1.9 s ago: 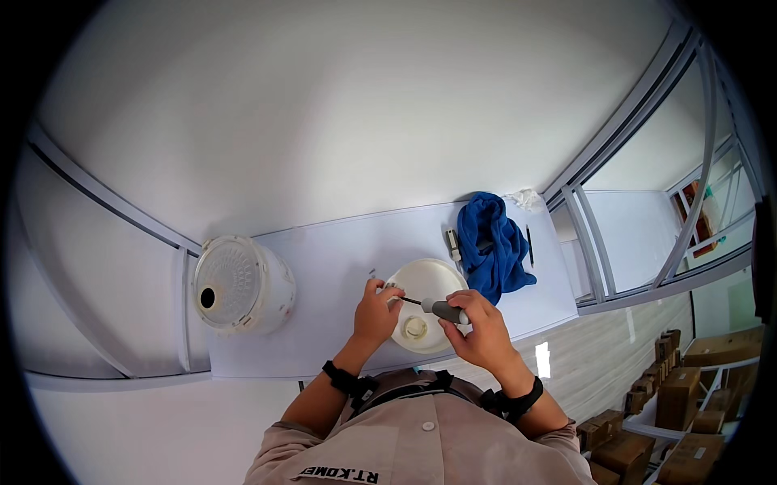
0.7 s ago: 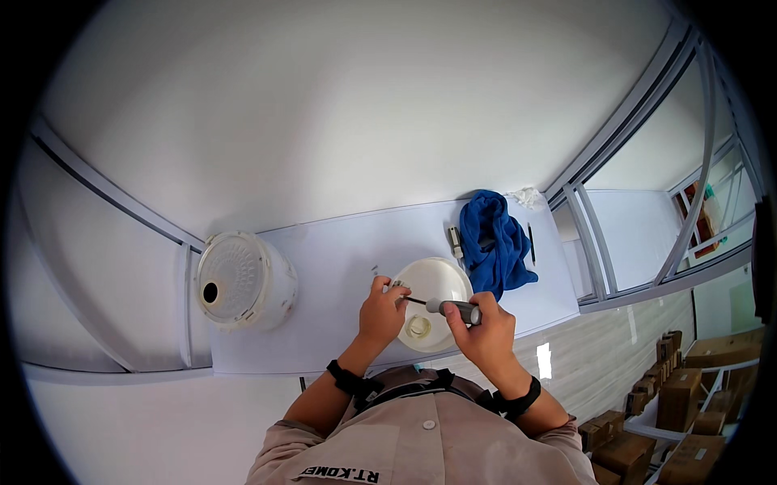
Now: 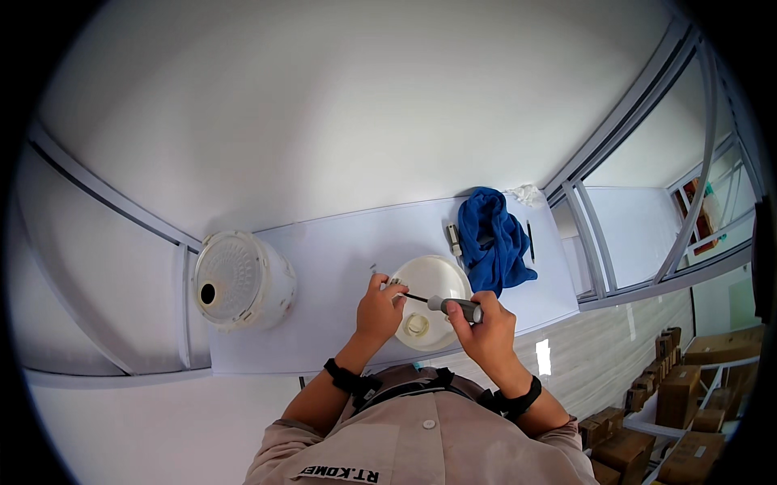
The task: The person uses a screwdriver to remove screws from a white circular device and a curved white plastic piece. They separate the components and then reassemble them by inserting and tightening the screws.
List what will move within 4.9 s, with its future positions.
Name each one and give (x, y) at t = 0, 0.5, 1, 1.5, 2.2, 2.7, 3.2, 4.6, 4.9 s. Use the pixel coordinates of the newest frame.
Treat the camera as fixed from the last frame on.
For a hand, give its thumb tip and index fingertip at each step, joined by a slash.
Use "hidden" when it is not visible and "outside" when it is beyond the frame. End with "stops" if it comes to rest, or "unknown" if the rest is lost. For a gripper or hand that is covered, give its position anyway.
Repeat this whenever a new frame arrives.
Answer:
gray-handled screwdriver: (447, 307) (445, 306) (438, 309) (437, 305) (437, 305) (427, 303) (425, 304) (445, 314) (449, 314)
round white plastic lid with handle: (430, 302) (429, 301) (429, 302) (429, 304) (427, 301) (425, 307) (425, 311) (420, 314) (420, 315)
left hand: (403, 300)/(404, 292) (403, 300)/(405, 291) (402, 299)/(404, 291) (404, 299)/(405, 290) (401, 300)/(401, 292) (399, 304)/(396, 288) (397, 309)/(388, 277) stops
right hand: (448, 307)/(471, 303) (446, 309)/(470, 304) (435, 321)/(455, 305) (433, 320)/(447, 304) (430, 317)/(448, 294) (431, 319)/(435, 281) (426, 321)/(429, 289) (455, 314)/(460, 276) (465, 321)/(466, 303)

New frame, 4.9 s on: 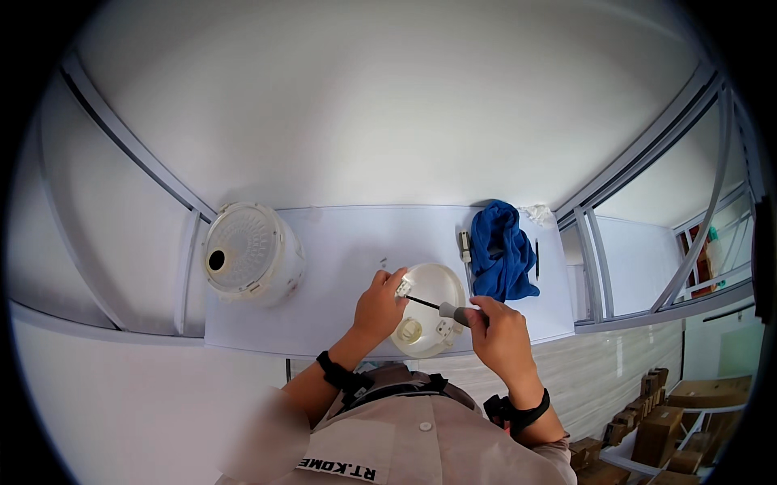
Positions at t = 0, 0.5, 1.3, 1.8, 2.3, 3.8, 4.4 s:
gray-handled screwdriver: (455, 313) (453, 311) (442, 308) (446, 305) (466, 303) (486, 316) (479, 338)
left hand: (404, 301)/(403, 270) (403, 300)/(402, 269) (401, 302)/(400, 297) (399, 302)/(394, 298) (394, 291)/(387, 287) (435, 336)/(437, 326) (440, 336)/(442, 323)
right hand: (470, 322)/(473, 305) (459, 325)/(470, 299) (451, 326)/(455, 295) (454, 320)/(460, 298) (473, 318)/(484, 303) (490, 320)/(507, 304) (479, 347)/(495, 333)

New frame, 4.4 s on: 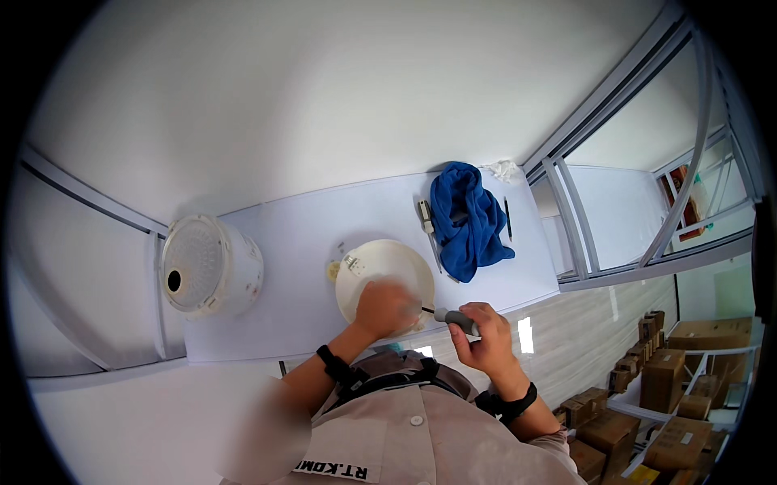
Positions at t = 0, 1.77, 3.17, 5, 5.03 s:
gray-handled screwdriver: (449, 318) (439, 300) (430, 306) (439, 289) (440, 287)
left hand: (414, 315)/(414, 301) (413, 319)/(413, 302) (415, 318)/(413, 302) (400, 295)/(399, 291) (396, 294)/(396, 289)
right hand: (451, 326)/(465, 310) (440, 311)/(454, 298) (435, 314)/(441, 296) (449, 297)/(457, 273) (449, 296)/(459, 272)

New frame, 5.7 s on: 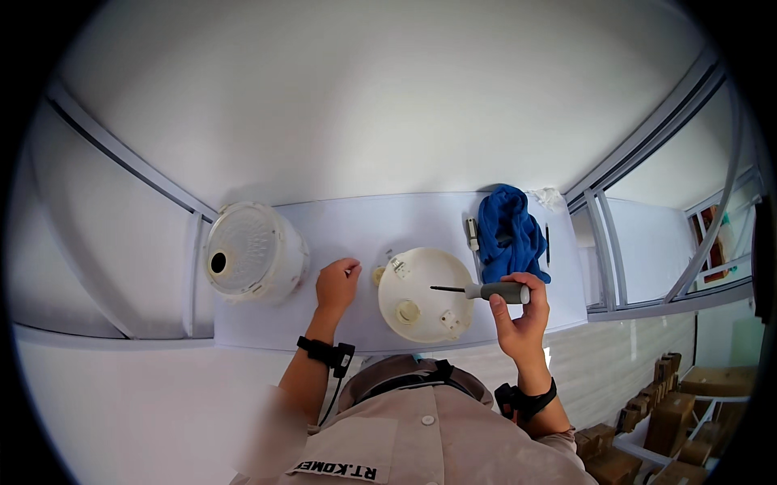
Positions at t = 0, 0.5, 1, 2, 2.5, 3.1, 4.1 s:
gray-handled screwdriver: (482, 291) (486, 301) (471, 333) (476, 330) (473, 342) (471, 332) (467, 332)
left hand: (358, 267)/(357, 264) (373, 263)/(374, 260) (439, 324)/(443, 318) (440, 325)/(444, 318) (442, 327)/(445, 319) (442, 326)/(447, 319) (439, 329)/(455, 300)
right hand: (494, 296)/(512, 276) (492, 310)/(511, 291) (470, 346)/(481, 328) (475, 342)/(489, 326) (474, 358)/(481, 348) (468, 340)/(488, 341) (463, 338)/(485, 341)

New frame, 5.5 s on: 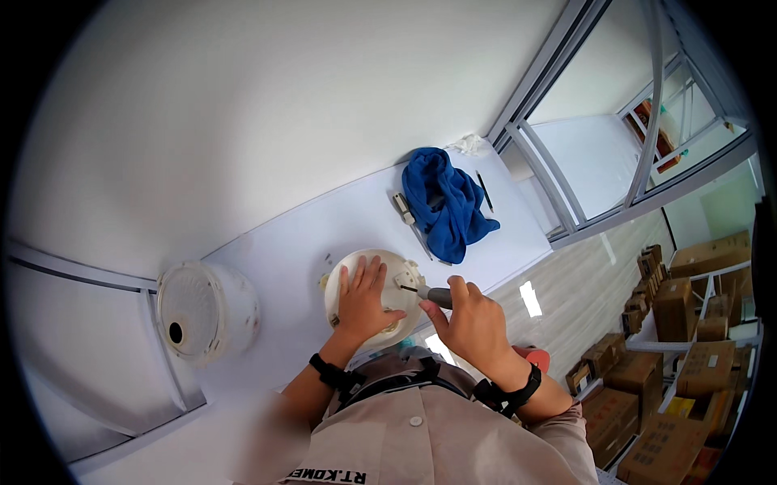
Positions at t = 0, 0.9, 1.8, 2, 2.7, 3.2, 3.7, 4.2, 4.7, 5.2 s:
gray-handled screwdriver: (431, 295) (425, 296) (424, 296) (429, 291) (429, 293) (428, 288) (430, 288) (438, 282) (443, 277) (442, 264)
left hand: (401, 315)/(382, 267) (402, 316)/(386, 268) (401, 309)/(385, 266) (406, 300)/(391, 265) (405, 296)/(400, 281) (405, 296)/(405, 286) (407, 298)/(403, 294) (408, 297)/(399, 293) (402, 291)/(395, 286) (344, 280)/(341, 274)
right hand: (437, 306)/(453, 294) (436, 311)/(437, 297) (423, 307)/(432, 291) (436, 303)/(443, 289) (436, 302)/(440, 281) (430, 302)/(436, 276) (440, 300)/(439, 276) (439, 291)/(448, 261) (454, 278)/(461, 257) (457, 262)/(474, 242)

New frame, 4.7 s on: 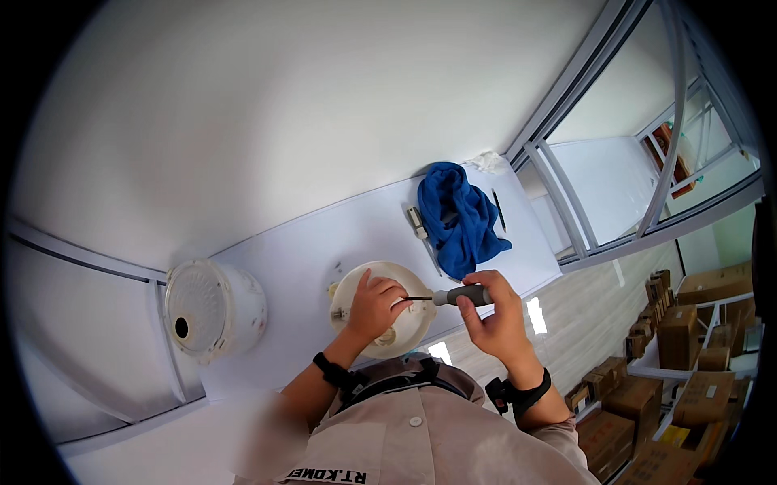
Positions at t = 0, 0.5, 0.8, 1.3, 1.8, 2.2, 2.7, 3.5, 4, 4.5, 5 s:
gray-handled screwdriver: (450, 297) (450, 285) (439, 287) (439, 291) (488, 294) (449, 279) (436, 287) (470, 293) (477, 287) (477, 292) hidden
round white plastic lid with handle: (381, 309) (380, 309) (380, 309) (380, 309) (380, 309) (381, 309) (384, 307) (389, 304) (409, 330) (400, 333) (423, 359)
left hand: (409, 305)/(403, 300) (352, 290)/(350, 283) (316, 287)/(317, 281) (326, 297)/(326, 291) (335, 310)/(329, 304) (337, 307)/(331, 307) (338, 302)/(335, 296) (347, 309)/(327, 292) (375, 350)/(366, 354) (370, 339)/(353, 324) (403, 344)/(397, 305)
right hand: (461, 299)/(470, 279) (465, 284)/(484, 265) (457, 288)/(473, 268) (456, 289)/(472, 270) (512, 256)/(511, 248) (434, 278)/(444, 259) (428, 294)/(432, 276) (447, 292)/(450, 273) (440, 298)/(455, 277) (441, 310)/(452, 287) (434, 292)/(411, 313)

